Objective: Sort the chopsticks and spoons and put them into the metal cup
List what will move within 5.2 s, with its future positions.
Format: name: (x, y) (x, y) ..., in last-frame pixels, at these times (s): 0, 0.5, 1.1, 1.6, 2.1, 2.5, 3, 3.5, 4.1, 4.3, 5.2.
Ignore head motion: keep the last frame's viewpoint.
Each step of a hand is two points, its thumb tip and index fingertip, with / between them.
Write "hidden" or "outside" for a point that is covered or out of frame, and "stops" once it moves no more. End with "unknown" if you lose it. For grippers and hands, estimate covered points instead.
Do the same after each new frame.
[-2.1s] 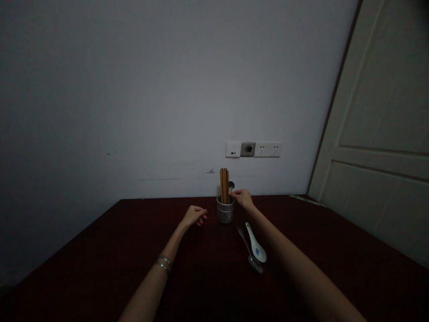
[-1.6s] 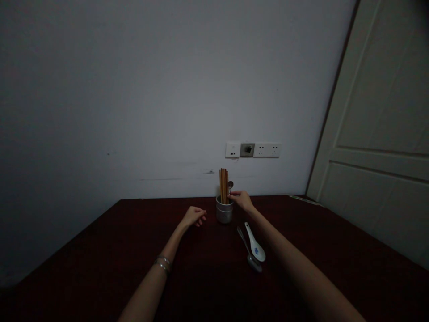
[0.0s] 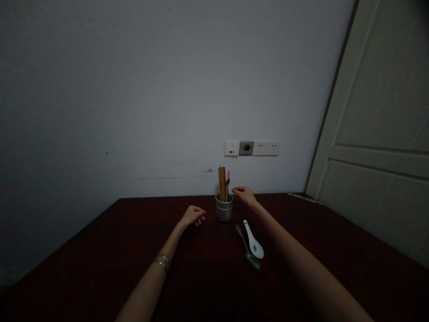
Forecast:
large metal spoon: (248, 251) (248, 251) (247, 252) (248, 252) (250, 245) (230, 192) (220, 188) (221, 189) (224, 173) (223, 176) (219, 189)
left hand: (205, 211)/(206, 215) (221, 229)/(220, 232) (239, 244)/(248, 243) (242, 244)/(249, 246) (245, 241)/(250, 242) (231, 201)/(229, 201) (224, 196)/(221, 198) (225, 197)/(223, 201) (213, 193)/(213, 196) (211, 196)/(211, 200) (213, 210)/(212, 205)
right hand: (233, 190)/(231, 191) (254, 208)/(252, 209) (257, 215)/(254, 216) (257, 216)/(254, 217) (257, 216)/(254, 216) (257, 216)/(254, 217) (256, 213)/(254, 213) (222, 193)/(221, 194) (223, 173)/(223, 176) unknown

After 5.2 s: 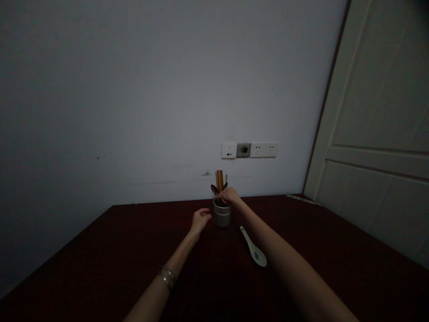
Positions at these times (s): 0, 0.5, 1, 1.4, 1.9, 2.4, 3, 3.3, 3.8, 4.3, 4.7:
white ceramic spoon: (254, 250) (254, 250) (254, 250) (254, 250) (254, 250) (254, 250) (254, 249) (254, 249) (251, 236) (240, 203) (237, 201)

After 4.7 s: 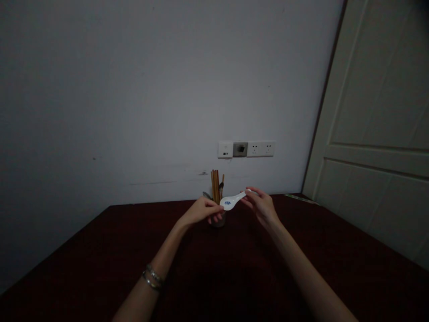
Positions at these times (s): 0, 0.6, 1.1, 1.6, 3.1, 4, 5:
white ceramic spoon: (231, 201) (218, 204) (216, 215) (217, 215) (216, 205) (221, 204) (221, 204)
left hand: (225, 209)/(224, 216) (210, 193)/(213, 196) (217, 200)/(220, 203) (219, 200)/(222, 200) (222, 218)/(217, 203) stops
right hand: (246, 191)/(247, 189) (224, 219)/(222, 213) (222, 210)/(220, 212) (220, 200)/(220, 202) (216, 199)/(219, 200) (223, 177)/(221, 179) (220, 177)/(219, 176)

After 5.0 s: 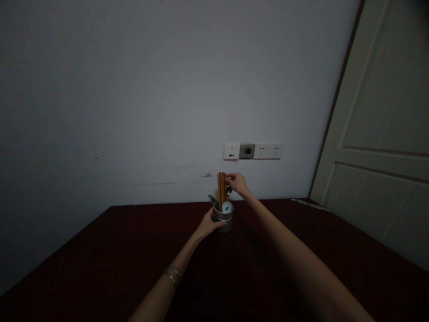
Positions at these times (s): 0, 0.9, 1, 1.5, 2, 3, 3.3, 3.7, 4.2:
left hand: (226, 224)/(222, 206) (226, 223)/(222, 206) (226, 223)/(222, 206) (207, 225)/(203, 209) (208, 227)/(204, 217) stops
right hand: (225, 180)/(225, 178) (246, 212)/(242, 211) (246, 220)/(242, 217) (245, 228)/(239, 224) stops

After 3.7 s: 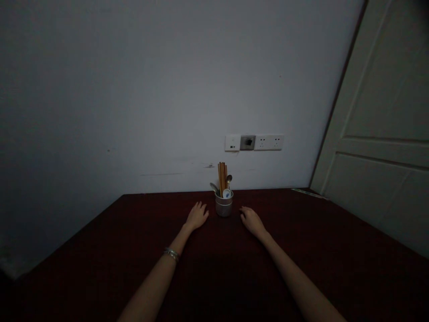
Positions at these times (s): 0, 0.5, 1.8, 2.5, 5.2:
small metal spoon: (229, 182) (229, 182) (218, 181) (134, 187) (124, 197)
large metal spoon: (214, 188) (214, 188) (204, 187) (115, 199) (107, 213)
white ceramic spoon: (227, 194) (227, 194) (216, 194) (129, 202) (120, 213)
metal cup: (224, 205) (224, 205) (213, 204) (126, 215) (121, 227)
bunch of wooden chopsticks: (223, 178) (223, 178) (211, 177) (122, 183) (104, 194)
left hand: (208, 211)/(206, 205) (208, 212)/(206, 205) (217, 202)/(211, 192) (131, 209)/(126, 201) (79, 220)/(80, 219)
right hand: (243, 215)/(239, 210) (243, 214)/(240, 210) (242, 215)/(239, 211) (243, 217)/(240, 214) (208, 196)/(207, 198)

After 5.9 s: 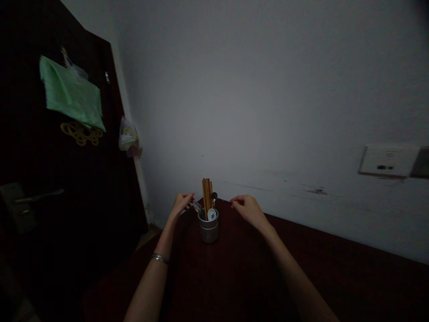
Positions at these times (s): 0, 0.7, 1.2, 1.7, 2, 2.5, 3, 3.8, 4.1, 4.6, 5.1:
large metal spoon: (198, 208) (199, 208) (201, 205) (199, 192) (212, 194) (240, 202) (238, 222) stops
white ceramic spoon: (212, 215) (212, 215) (212, 215) (212, 215) (212, 215) (212, 215) (211, 215) (211, 215) (212, 213) (213, 209) (210, 195)
left hand: (194, 193)/(193, 200) (195, 200)/(192, 206) (198, 196)/(195, 202) (190, 178)/(189, 183) (205, 180)/(205, 185) (206, 191)/(206, 194) (209, 209)/(211, 209) (211, 209)/(212, 211) (212, 206)/(213, 208) (212, 201)/(213, 202) (207, 185)/(208, 184)
right hand: (235, 202)/(230, 203) (235, 205)/(231, 207) (236, 206)/(233, 208) (226, 202)/(223, 195) (221, 211)/(218, 206) (240, 209)/(240, 211) (239, 226)/(240, 229) (238, 228)/(241, 228) (239, 225)/(241, 228) (241, 224)/(243, 227) (242, 204)/(240, 202)

